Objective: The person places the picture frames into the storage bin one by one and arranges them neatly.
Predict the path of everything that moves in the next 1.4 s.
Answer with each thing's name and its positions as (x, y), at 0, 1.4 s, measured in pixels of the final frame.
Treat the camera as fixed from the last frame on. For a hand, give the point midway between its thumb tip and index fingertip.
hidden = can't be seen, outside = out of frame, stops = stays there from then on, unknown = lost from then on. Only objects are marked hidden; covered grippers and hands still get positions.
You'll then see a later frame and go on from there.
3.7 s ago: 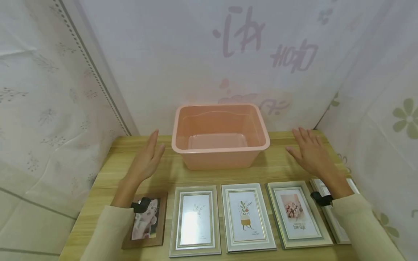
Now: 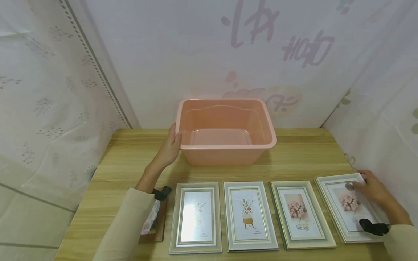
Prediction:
white picture frame with pink bouquet print and round sticker: (349, 207) (347, 172)
right hand: (355, 176) (371, 150)

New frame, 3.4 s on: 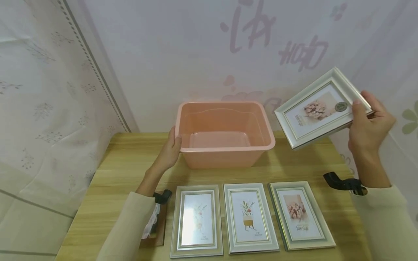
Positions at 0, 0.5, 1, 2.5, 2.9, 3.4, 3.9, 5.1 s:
white picture frame with pink bouquet print and round sticker: (321, 109) (301, 96) (277, 101) (254, 124) stops
right hand: (355, 95) (336, 82) (304, 85) (260, 110) (258, 113) (258, 114) (255, 114) (283, 138)

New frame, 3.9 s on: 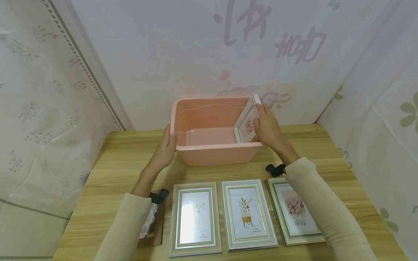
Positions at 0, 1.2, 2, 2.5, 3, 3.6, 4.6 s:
cream and green picture frame with pink bouquet print: (297, 209) (297, 209) (297, 209) (297, 209) (298, 209) (298, 205) (302, 188)
right hand: (252, 110) (281, 133) (283, 173) (284, 180) (284, 183) (288, 178) (310, 165)

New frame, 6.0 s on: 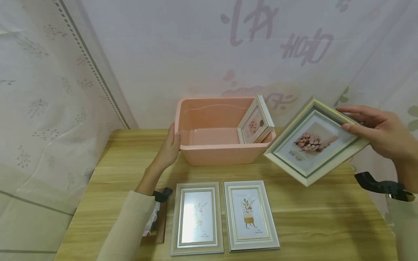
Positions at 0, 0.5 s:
cream and green picture frame with pink bouquet print: (313, 142) (310, 118)
right hand: (339, 119) (343, 91)

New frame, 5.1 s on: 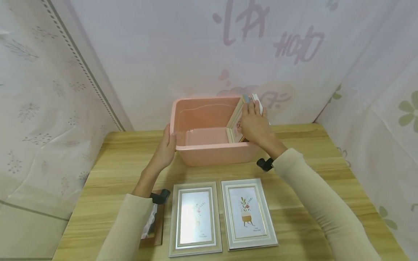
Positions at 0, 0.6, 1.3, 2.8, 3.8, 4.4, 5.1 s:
right hand: (240, 114) (243, 112) (247, 111) (269, 133) (253, 164) (246, 174) (243, 182)

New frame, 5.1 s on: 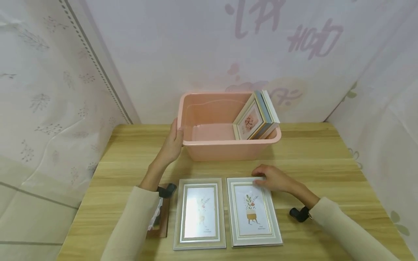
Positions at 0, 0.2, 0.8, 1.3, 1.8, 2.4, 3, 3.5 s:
white picture frame with yellow planter print: (253, 210) (253, 210) (253, 211) (253, 210) (254, 209) (256, 210) (256, 205) (257, 186)
right hand: (249, 180) (249, 182) (249, 183) (249, 183) (248, 180) (252, 183) (258, 179) (265, 160)

